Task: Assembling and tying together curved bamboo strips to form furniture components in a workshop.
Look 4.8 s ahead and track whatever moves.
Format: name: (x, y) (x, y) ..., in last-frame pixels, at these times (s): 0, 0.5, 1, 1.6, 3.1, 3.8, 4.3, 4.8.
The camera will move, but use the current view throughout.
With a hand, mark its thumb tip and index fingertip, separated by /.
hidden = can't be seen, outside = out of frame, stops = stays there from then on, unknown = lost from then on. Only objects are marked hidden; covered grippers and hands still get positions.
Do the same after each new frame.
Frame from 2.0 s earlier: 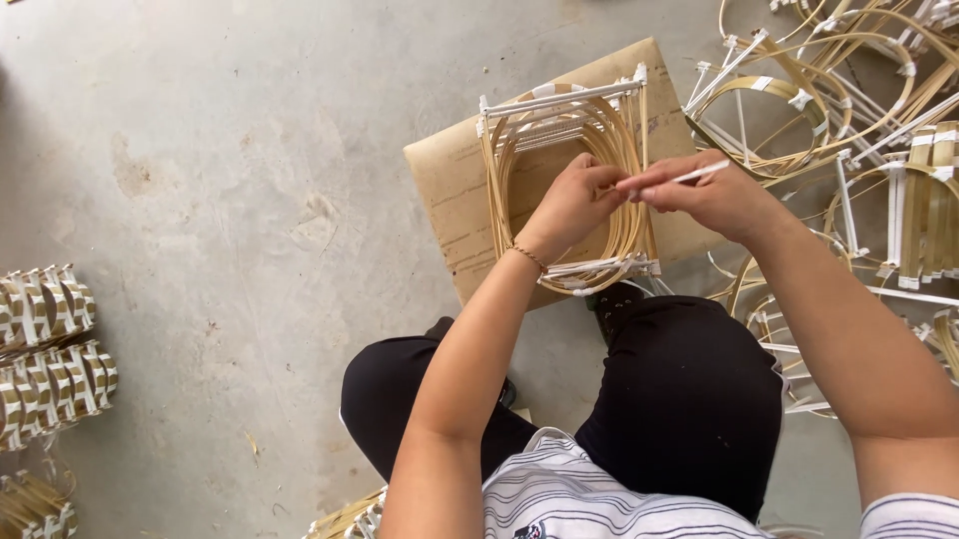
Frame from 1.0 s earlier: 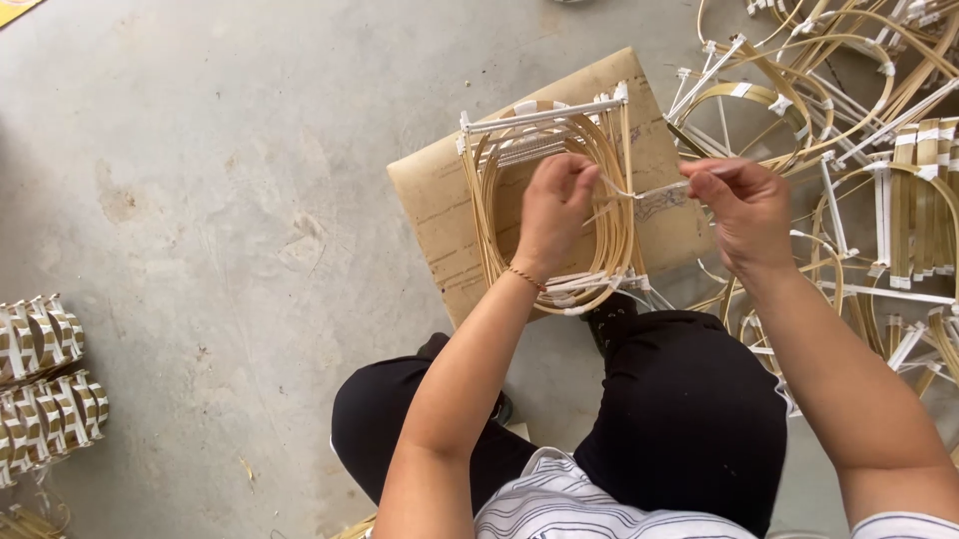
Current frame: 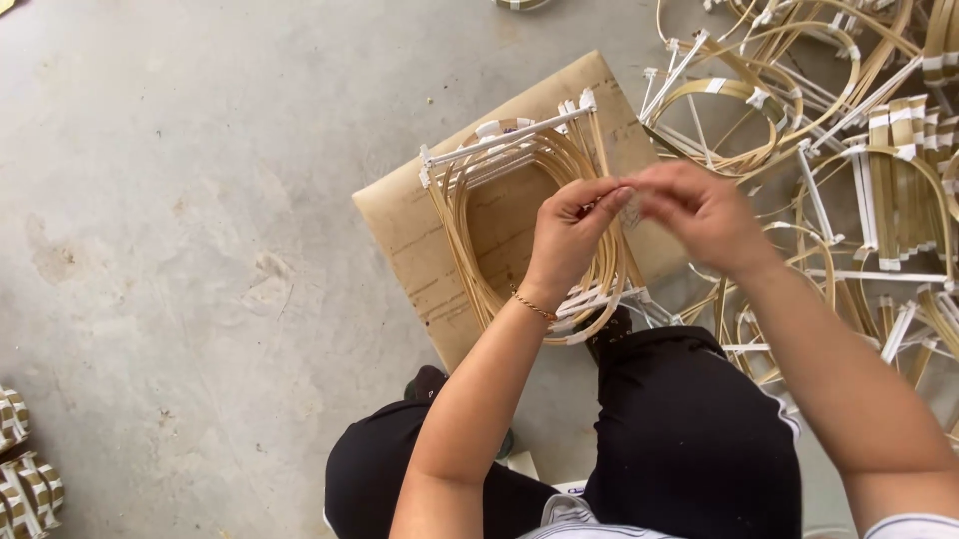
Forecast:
bundle of curved bamboo frames: (527, 217) (527, 217) (527, 217) (527, 217) (533, 252) (570, 275) (534, 275) (543, 287)
thin white tying strip: (629, 202) (643, 208) (665, 202) (639, 200) (622, 249) hidden hidden (630, 328)
thin white tying strip: hidden hidden hidden hidden hidden (448, 280) (382, 303) (544, 348)
left hand: (627, 196)/(633, 183) (627, 207)/(643, 181) (614, 208)/(616, 191) (606, 203)/(603, 205) (459, 268)/(467, 273) (445, 289)/(457, 312) (323, 300)/(338, 304) (496, 339)/(508, 330)
right hand: (639, 200)/(631, 181) (629, 190)/(616, 187) (639, 216)/(624, 208) (646, 199)/(646, 191) (690, 207)/(695, 177) (480, 271)/(487, 263) (497, 282)/(502, 272) (552, 329)/(548, 316)

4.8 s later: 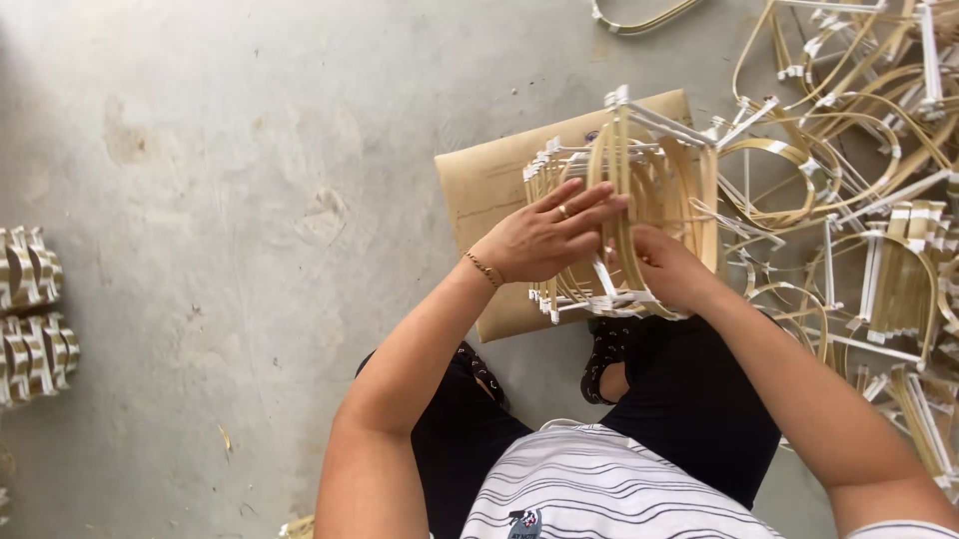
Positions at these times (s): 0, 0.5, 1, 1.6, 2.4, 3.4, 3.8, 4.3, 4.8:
bundle of curved bamboo frames: (626, 213) (625, 217) (637, 210) (635, 215) (612, 195) (585, 212) stops
thin white tying strip: (602, 274) (584, 244) (591, 209) (606, 205) (598, 183) (549, 234) (544, 208) (540, 213) (531, 247)
left hand: (578, 242)/(590, 237) (567, 237)/(569, 224) (578, 216)/(582, 208) (587, 220)/(580, 216) (588, 191)/(586, 183) (546, 233)/(547, 210) (538, 206)/(543, 206) (497, 222)/(510, 218) (485, 230)/(488, 252)
right hand: (618, 256)/(613, 249) (626, 229)/(616, 232) (596, 228)/(620, 247) (634, 167)/(623, 175) (578, 205)/(575, 209) (565, 234)/(551, 229) (548, 222)/(555, 217) (565, 191)/(559, 195) (549, 196)/(555, 208)

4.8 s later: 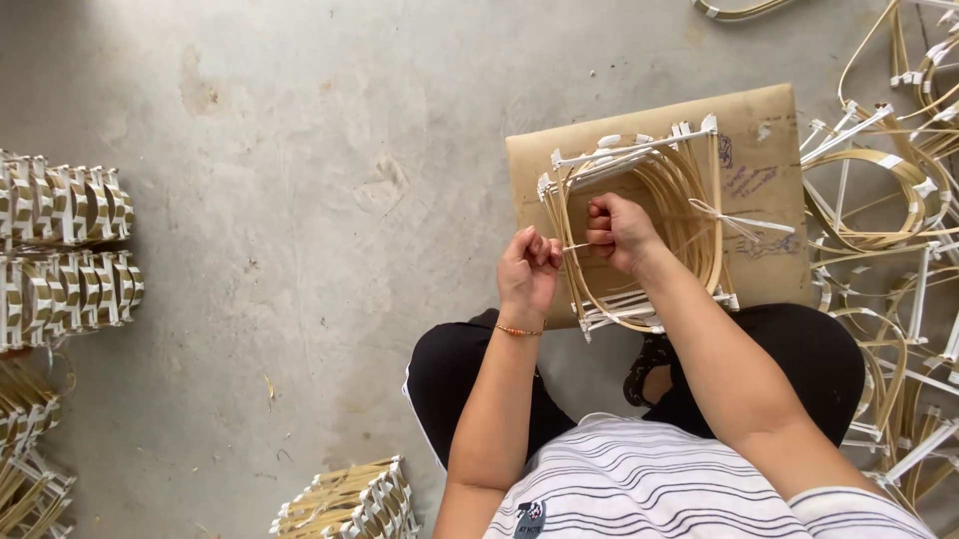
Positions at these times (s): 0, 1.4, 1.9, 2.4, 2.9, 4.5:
bundle of curved bamboo frames: (637, 225) (637, 225) (637, 225) (637, 225) (637, 225) outside
thin white tying strip: (574, 247) (568, 220) (582, 231) (572, 230) (567, 235) hidden
left hand: (529, 227)/(531, 249) (566, 224)/(574, 203) (564, 243)/(563, 233) (569, 239)/(569, 224) (566, 237)/(561, 233) outside
right hand: (597, 197)/(602, 210) (570, 238)/(563, 239) (575, 246)/(569, 243) (575, 235)/(581, 225) (572, 238)/(570, 223) (618, 226)/(615, 211)

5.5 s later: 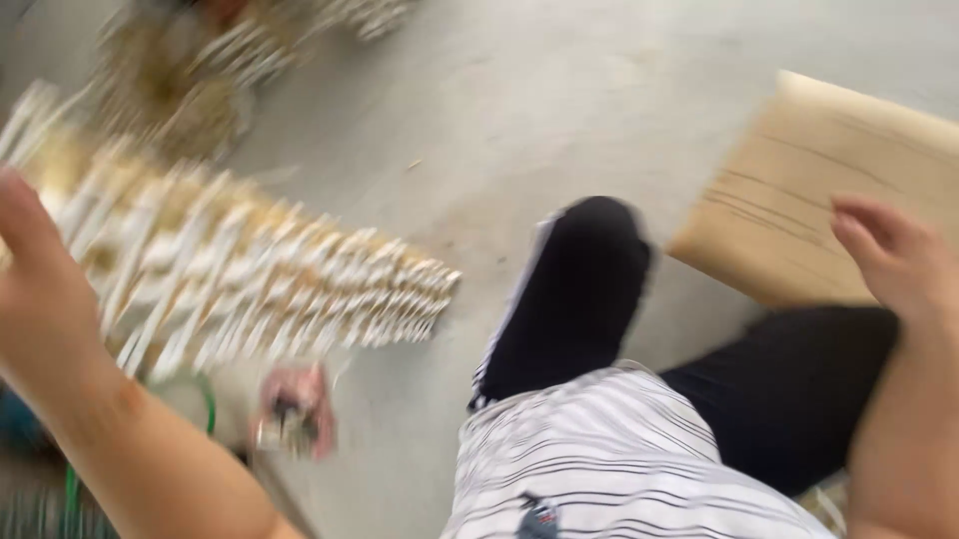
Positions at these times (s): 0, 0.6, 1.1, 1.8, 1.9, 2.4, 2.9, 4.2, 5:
U-shaped bamboo frame with white crossbar: hidden hidden outside (742, 257) (751, 258) (813, 241) stops
U-shaped bamboo frame with white crossbar: hidden hidden hidden hidden hidden (893, 228) (848, 225) (833, 226) (850, 238)
right hand: (846, 230)/(847, 215) (812, 462)/(818, 466) (913, 528)/(899, 527) (800, 391)/(834, 392) (803, 399)/(819, 399) (809, 344)/(802, 315) (844, 296)/(919, 273) (834, 284)/(867, 279) (781, 433)/(772, 451)

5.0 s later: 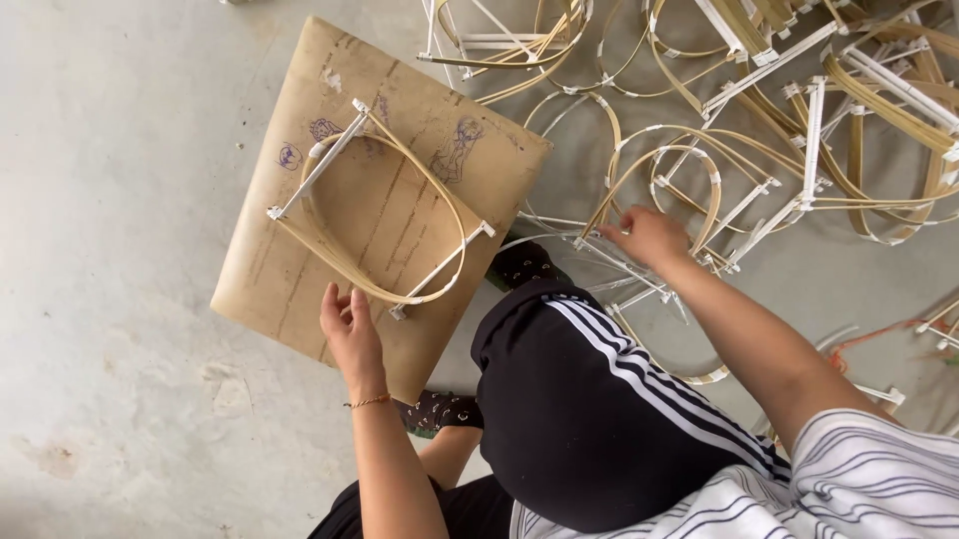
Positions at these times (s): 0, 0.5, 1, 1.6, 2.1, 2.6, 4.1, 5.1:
U-shaped bamboo frame with white crossbar: (674, 202) (653, 156) (409, 161) (385, 213) (395, 214) (380, 223) hidden hidden
U-shaped bamboo frame with white crossbar: hidden hidden hidden hidden hidden (525, 23) (366, 222) (349, 238)
left hand: (358, 292)/(336, 282) (425, 264)/(415, 241) (371, 264)/(362, 232) (367, 291)/(338, 276) (379, 289)/(336, 277) (373, 283)/(362, 268) (359, 277)/(318, 260) (389, 222)/(317, 196)
right hand: (605, 218)/(626, 221) (656, 241)/(642, 234) (500, 187)/(492, 133) (462, 214)/(449, 164) (463, 182)/(454, 132) (614, 2)/outside (452, 195)/(439, 145) (555, 160)/(549, 156)

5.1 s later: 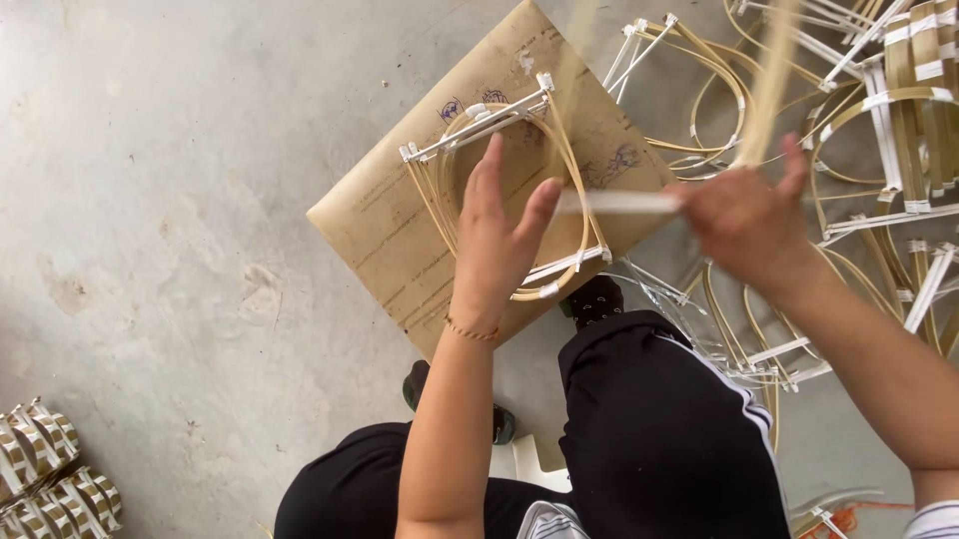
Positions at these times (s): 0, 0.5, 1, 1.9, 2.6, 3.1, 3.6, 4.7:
U-shaped bamboo frame with white crossbar: (667, 97) (502, 181) (503, 189) (503, 189) (503, 189) (503, 189) hidden hidden
U-shaped bamboo frame with white crossbar: hidden hidden hidden (767, 109) (776, 139) (485, 212) (488, 188) (508, 188)
left hand: (546, 188)/(492, 139) (443, 228)/(417, 197) (452, 220)/(408, 193) (449, 231)/(440, 218) (573, 238)/(546, 200) (429, 230)/(380, 196) (448, 223)/(413, 192) (471, 214)/(468, 194)
right hand: (688, 201)/(683, 195) (586, 200)/(586, 146) (612, 167)/(613, 130) (780, 192)/(782, 172) (930, 204)/(890, 246) (600, 207)/(610, 135) (581, 173)/(588, 129) (755, 164)/(768, 152)

